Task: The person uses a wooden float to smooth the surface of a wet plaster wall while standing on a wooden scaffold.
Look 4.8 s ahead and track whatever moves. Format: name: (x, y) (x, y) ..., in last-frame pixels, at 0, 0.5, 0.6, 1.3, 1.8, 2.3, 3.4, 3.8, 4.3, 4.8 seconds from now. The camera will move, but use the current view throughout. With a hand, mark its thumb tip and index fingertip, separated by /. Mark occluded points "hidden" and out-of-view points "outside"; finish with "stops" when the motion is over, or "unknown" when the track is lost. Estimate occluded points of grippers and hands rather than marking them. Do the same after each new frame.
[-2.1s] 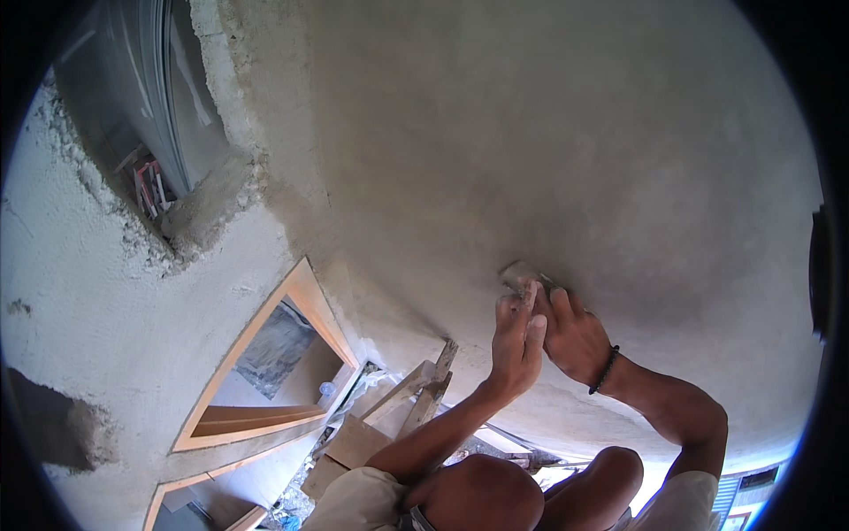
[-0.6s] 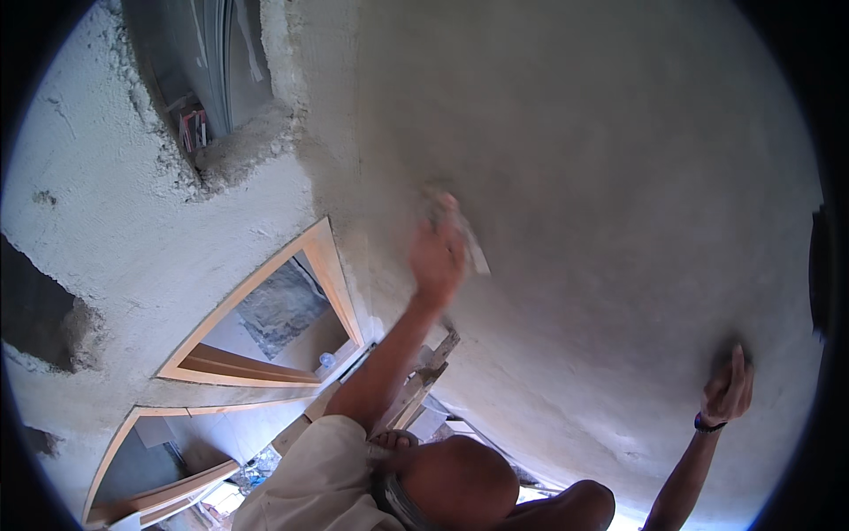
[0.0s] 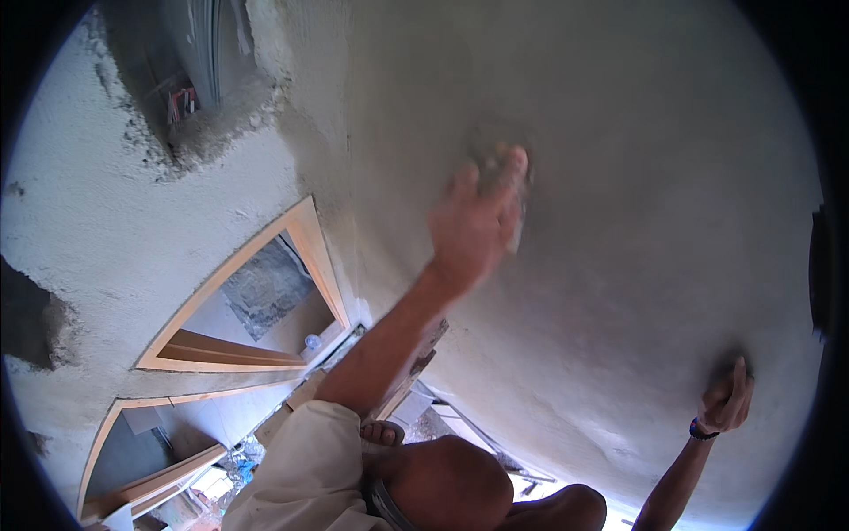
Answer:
small rectangular plastering float: (499, 186) (496, 177) (457, 195) (546, 149) (379, 136) outside (371, 85) (363, 113) (373, 236) (395, 244)
left hand: (501, 196)/(507, 154) (493, 192)/(505, 152) (461, 185)/(461, 147) (543, 175)/(550, 124) (383, 119)/(382, 91) outside outside (370, 118)/(367, 84) (378, 233)/(369, 211) (385, 228)/(376, 222)

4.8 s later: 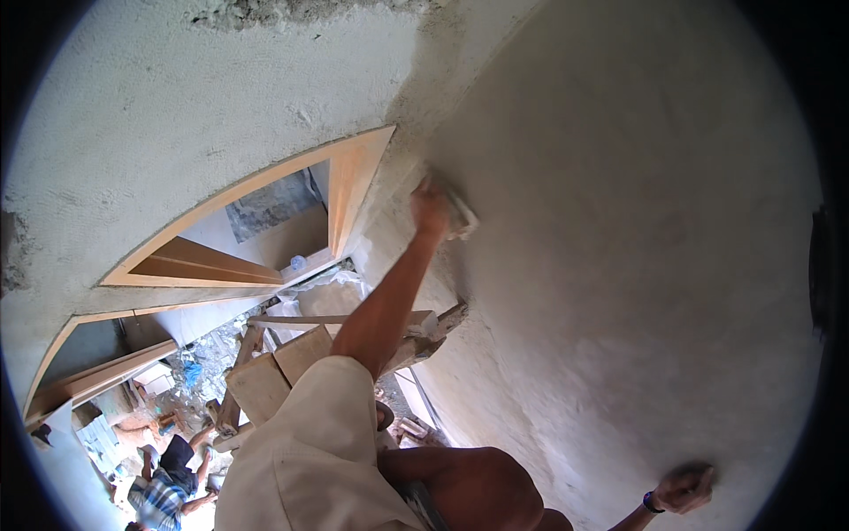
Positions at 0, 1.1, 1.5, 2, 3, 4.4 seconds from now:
small rectangular plastering float: (447, 207) (540, 205) (622, 193) (663, 339) (638, 383) (676, 457)
left hand: (445, 187)/(433, 173) (562, 209)/(560, 160) (626, 205)/(634, 151) (649, 338)/(690, 332) (615, 391)/(659, 391) unknown
right hand: (703, 478)/(713, 469) (699, 475)/(708, 467) (698, 474)/(705, 467) (690, 483)/(703, 477) (626, 482)/(644, 481) (654, 465)/(687, 468)

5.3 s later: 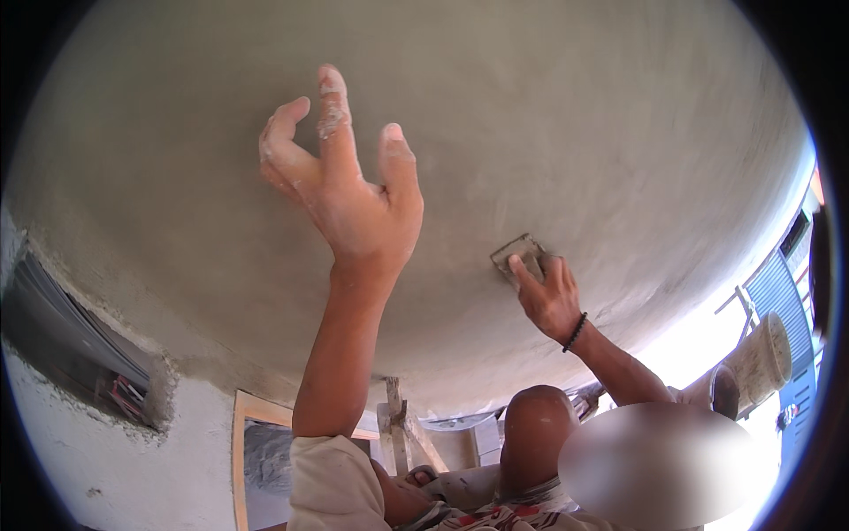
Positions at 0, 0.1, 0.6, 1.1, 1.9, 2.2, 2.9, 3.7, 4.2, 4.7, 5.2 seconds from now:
small rectangular plastering float: (521, 262) (526, 250) (497, 156) (550, 223) (498, 232) (666, 154) (680, 157) (630, 187) (621, 235) (579, 284) (571, 248)
left hand: (388, 135)/(327, 77) (397, 138)/(337, 77) (410, 140)/(354, 78) (396, 133)/(333, 77) (433, 158)/(397, 92) (435, 162)/(399, 107) (442, 149)/(393, 99) (424, 147)/(384, 97) (442, 146)/(399, 92) (444, 145)/(414, 93) (442, 147)/(418, 100)
right hand: (525, 277)/(510, 246) (530, 272)/(516, 238) (518, 189)/(495, 146) (562, 231)/(538, 206) (503, 246)/(468, 220) (667, 167)/(672, 133) (689, 152)/(696, 130) (634, 197)/(649, 172) (619, 243)/(637, 222) (585, 285)/(605, 265) (566, 264)/(586, 232)

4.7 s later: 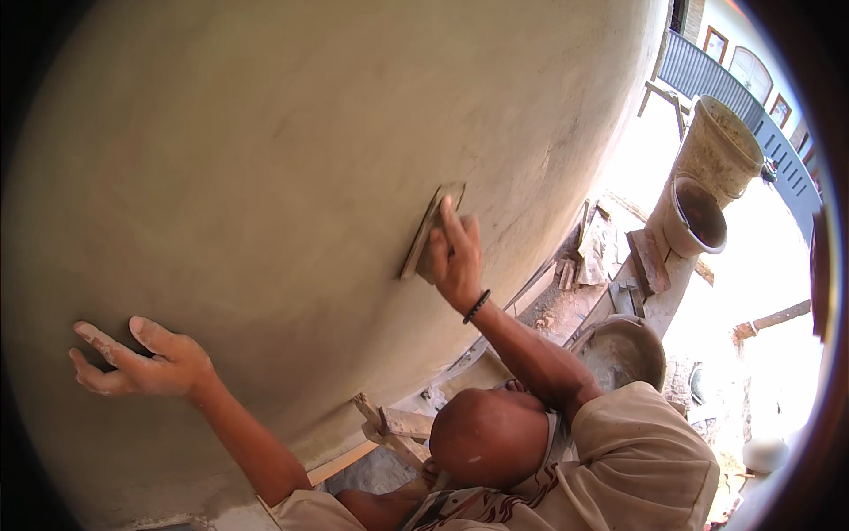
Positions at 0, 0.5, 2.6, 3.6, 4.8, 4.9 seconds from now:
small rectangular plastering float: (432, 232) (370, 227) (451, 281) (467, 258) (471, 279) (439, 301)
right hand: (442, 227)/(451, 191) (385, 240)/(369, 201) (457, 278)/(465, 252) (466, 258)/(479, 233) (475, 267)/(485, 255) (455, 287)/(464, 275)

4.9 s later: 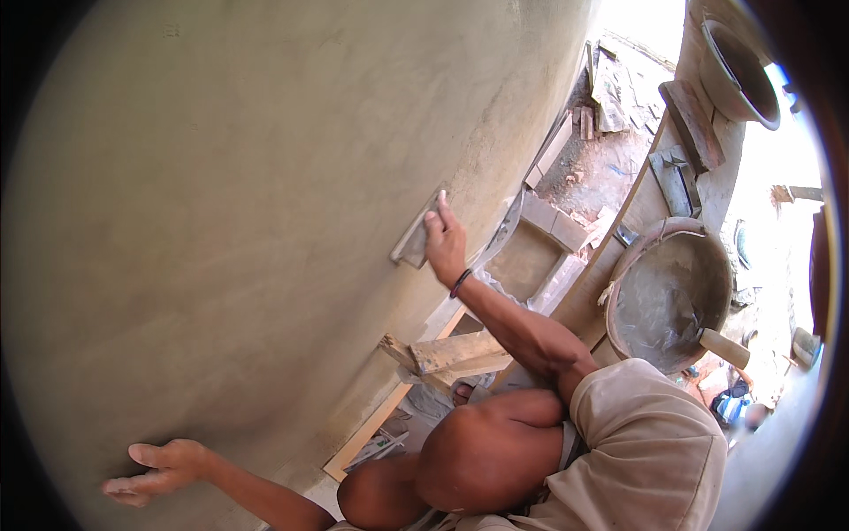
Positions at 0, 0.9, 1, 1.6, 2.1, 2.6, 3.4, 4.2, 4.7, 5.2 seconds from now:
small rectangular plastering float: (419, 231) (483, 75) (487, 123) (470, 110) (471, 21) outside (370, 164) (283, 253) (327, 222) (62, 114)
left hand: (126, 444)/(105, 485) (132, 453)/(110, 486) (132, 447)/(108, 480) (135, 450)/(109, 480) (135, 447)/(110, 478) (137, 450)/(111, 479) (135, 446)/(109, 476) (142, 442)/(114, 475) (150, 439)/(122, 473) (160, 442)/(130, 484)
right hand: (433, 207)/(443, 185) (491, 59)/(495, 42) (485, 106)/(490, 94) (473, 89)/(481, 69) outside unknown

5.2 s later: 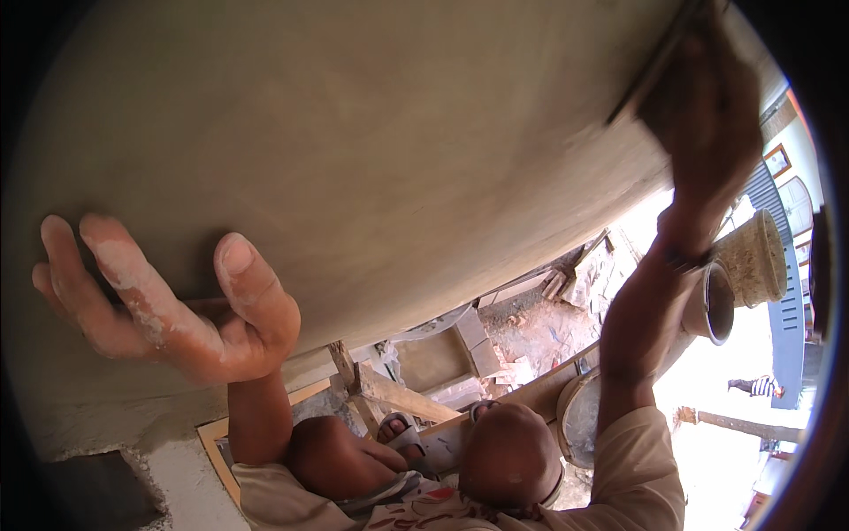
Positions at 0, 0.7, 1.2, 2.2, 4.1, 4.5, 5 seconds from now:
small rectangular plastering float: (666, 73) outside (542, 75) (662, 156) (396, 301) (524, 223) (488, 265)
left hand: (224, 240)/(88, 245) (220, 228)/(114, 192) (223, 255)/(122, 220) (464, 327)/(408, 372) (133, 300)/(51, 308) (133, 308)/(53, 314) unknown

